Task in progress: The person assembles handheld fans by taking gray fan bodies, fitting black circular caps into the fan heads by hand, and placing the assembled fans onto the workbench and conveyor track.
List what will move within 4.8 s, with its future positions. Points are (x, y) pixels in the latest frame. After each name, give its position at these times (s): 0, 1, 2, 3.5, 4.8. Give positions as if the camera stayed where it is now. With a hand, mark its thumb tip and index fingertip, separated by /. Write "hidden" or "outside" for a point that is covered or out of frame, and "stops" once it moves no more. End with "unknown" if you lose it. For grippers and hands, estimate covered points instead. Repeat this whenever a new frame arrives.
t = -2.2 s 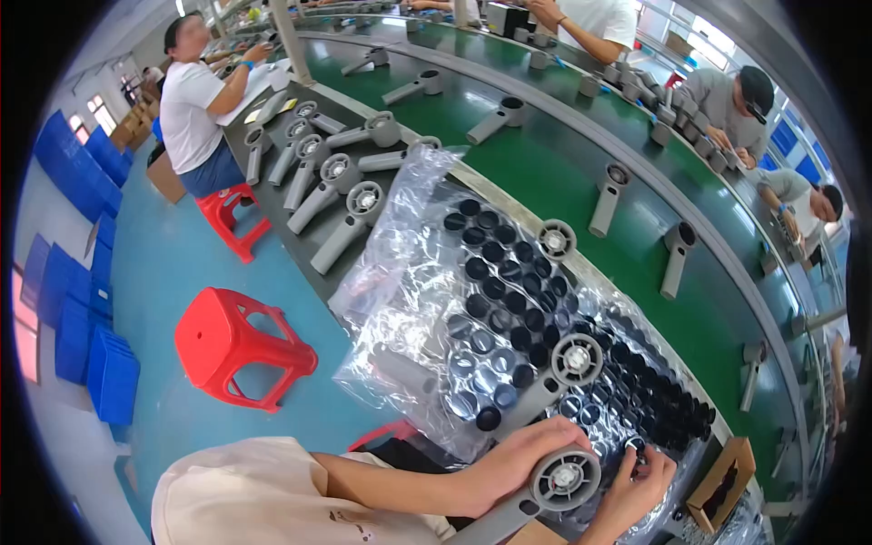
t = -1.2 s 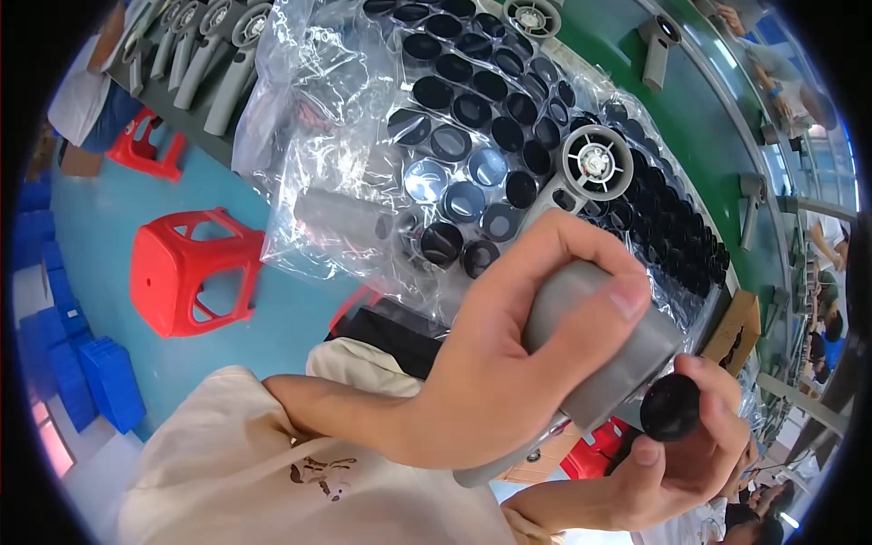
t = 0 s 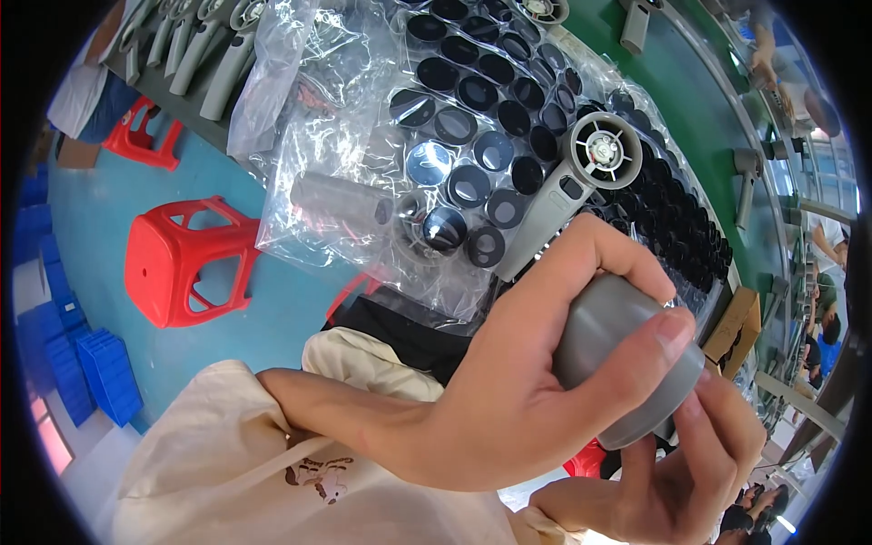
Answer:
gray handheld fan body: (624, 361) (604, 378) (634, 323) (697, 408) (618, 299)
black circular cap: hidden (629, 374) (622, 344) (666, 442) hidden
left hand: (659, 335)/(657, 285) (621, 266)/(650, 283) (645, 352)/(672, 273) (636, 491)/(768, 374) (662, 436)/(690, 295)
right hand: (636, 407)/(686, 396) (634, 429)/(724, 321) (662, 354)/(681, 283) (693, 478)/(759, 390) (687, 417)/(684, 325)

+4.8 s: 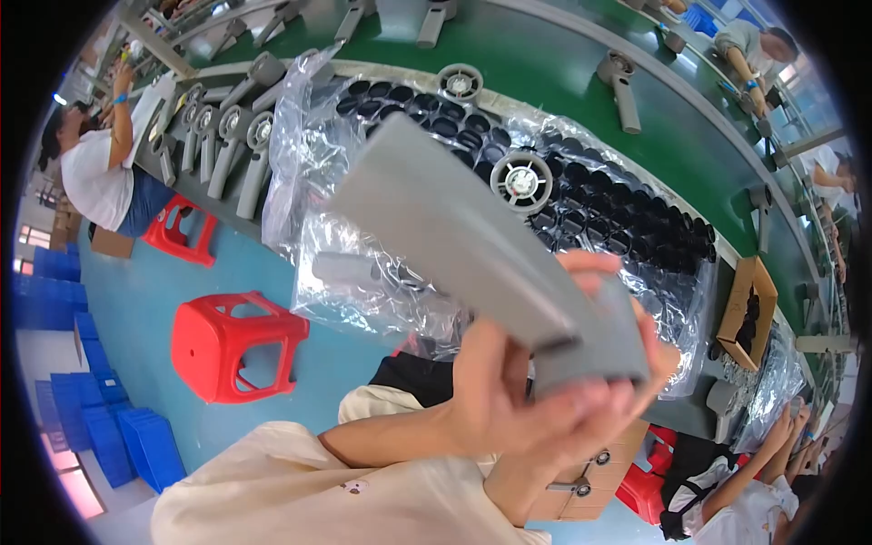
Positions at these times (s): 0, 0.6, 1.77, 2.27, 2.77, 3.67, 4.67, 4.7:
gray handheld fan body: (525, 279) (558, 392) (469, 29) (438, 15) stops
black circular cap: hidden (566, 460) (480, 5) outside stops
gray handheld fan body: (354, 16) (354, 16) (354, 16) (301, 13) (274, 14) (560, 269) (496, 307) (506, 304)
left hand: (592, 375)/(568, 251) (469, 502)/(501, 436) (497, 36)/(489, 32) (300, 36)/(294, 34) outside/(280, 3) (554, 298)/(550, 267) (504, 329)/(502, 289) (509, 329)/(507, 288)
right hand: (628, 360)/(619, 290) (546, 450)/(655, 360) (698, 357)/(707, 343) (740, 387)/(732, 386) (747, 389)/(747, 391) (744, 371)/(745, 375) (613, 339)/(630, 319) (621, 337)/(641, 314)

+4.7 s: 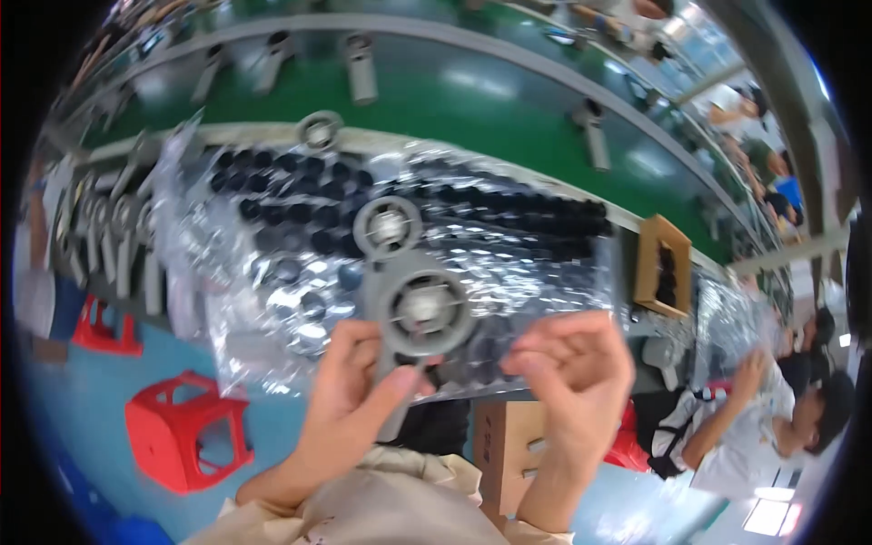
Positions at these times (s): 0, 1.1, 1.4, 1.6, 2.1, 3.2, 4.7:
gray handheld fan body: (413, 334) (471, 307) (459, 304) (438, 299) (316, 312) (372, 317) (494, 364)
gray handheld fan body: (360, 68) (360, 68) (360, 68) (360, 68) (339, 64) (538, 284) (538, 284)
left hand: (407, 372)/(397, 333) (395, 383)/(366, 331) (381, 373)/(348, 327) (357, 366)/(331, 326) (259, 325)/(247, 295) (367, 331)/(364, 301) (506, 442)/(455, 282)
right hand: (519, 353)/(534, 326) (433, 346)/(417, 334) (424, 339)/(412, 327) (394, 336)/(370, 284) (298, 73)/(331, 56) (590, 301)/(586, 270) (568, 416)/(603, 337)

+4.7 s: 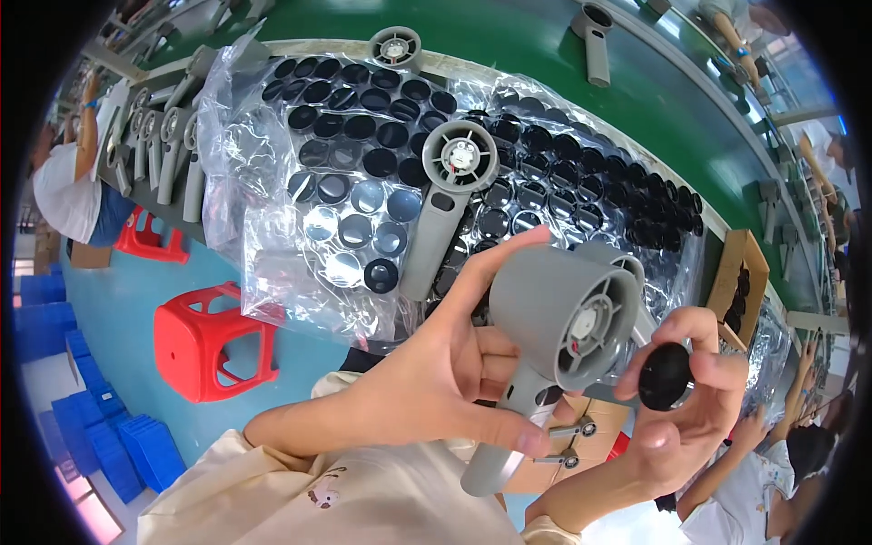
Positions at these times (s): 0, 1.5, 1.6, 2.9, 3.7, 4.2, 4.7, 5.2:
gray handheld fan body: (548, 347) (552, 369) (557, 368) (593, 369) (568, 367) (612, 390) (576, 339) (565, 375)
black circular cap: (665, 376) hidden hidden (597, 411) (563, 420) (566, 395) (569, 373) (552, 425)
left hand: (541, 462)/(532, 245) (531, 484)/(506, 238) (530, 480)/(512, 243) (571, 430)/(584, 292) (555, 453)/(606, 312) (589, 473)/(649, 327) (540, 366)/(555, 273) (548, 460)/(605, 351)
right hand: (620, 450)/(691, 368) (571, 442)/(657, 351) (569, 444)/(655, 350) (606, 441)/(659, 315) (555, 420)/(621, 318) (602, 481)/(693, 370) (559, 403)/(657, 286) (539, 462)/(627, 314)

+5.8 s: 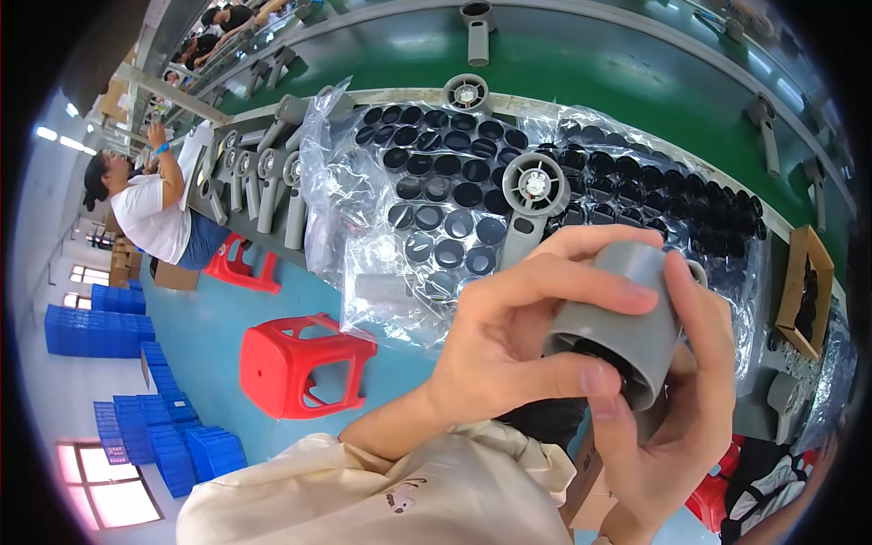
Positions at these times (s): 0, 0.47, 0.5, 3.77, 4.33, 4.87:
gray handheld fan body: (616, 327) (609, 317) (610, 318) (640, 345) (628, 317) (647, 379)
black circular cap: (599, 364) (606, 345) (606, 348) (560, 432) (525, 380) outside
left hand: (605, 397)/(645, 298) (613, 362)/(633, 275) (616, 364)/(636, 276) unknown
right hand: (601, 385)/(671, 265) (605, 364)/(655, 258) (607, 365)/(657, 258) (581, 416)/(574, 374) (571, 376)/(580, 347) (639, 431)/(587, 378)

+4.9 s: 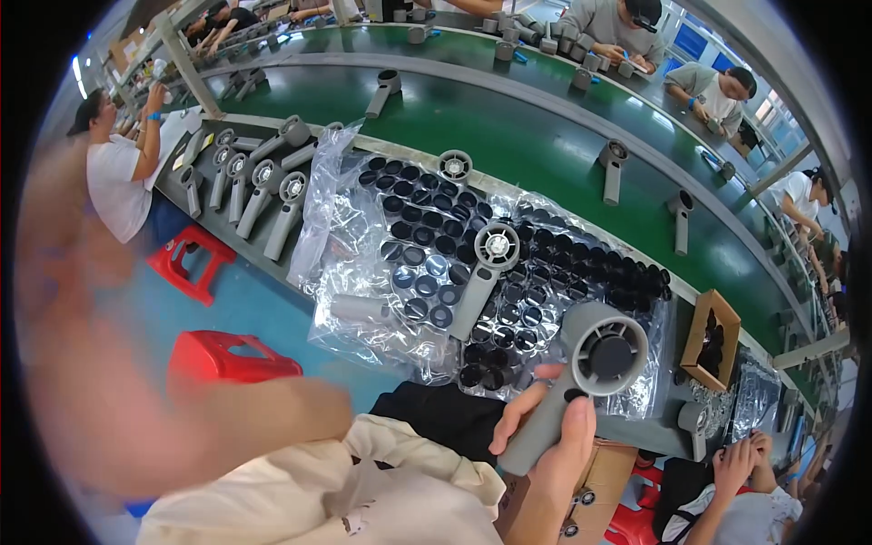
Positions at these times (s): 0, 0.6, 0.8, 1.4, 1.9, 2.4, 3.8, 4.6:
gray handheld fan body: (579, 375) (571, 102) (537, 117) (524, 123) (524, 123) (524, 123) hidden hidden
black circular cap: (612, 357) (557, 81) (526, 95) (517, 97) (508, 99) (508, 99) hidden hidden
gray handheld fan body: (613, 172) (613, 172) (613, 172) (613, 172) (602, 154) (718, 247) (594, 369) (564, 345)
left hand: (70, 403)/(60, 260) (546, 89)/(540, 92) (516, 97)/(512, 99) (521, 101)/(509, 93) (581, 163)/(564, 162) (562, 212)/(546, 205) (558, 424)/(556, 376) (521, 392)/(511, 349)
right hand: (581, 392)/(540, 367) (631, 383)/(626, 370) (684, 428)/(677, 421) (720, 420)/(725, 421) (707, 410)/(709, 411) (712, 413)/(712, 412) (629, 387)/(637, 374) (592, 349)/(595, 330)

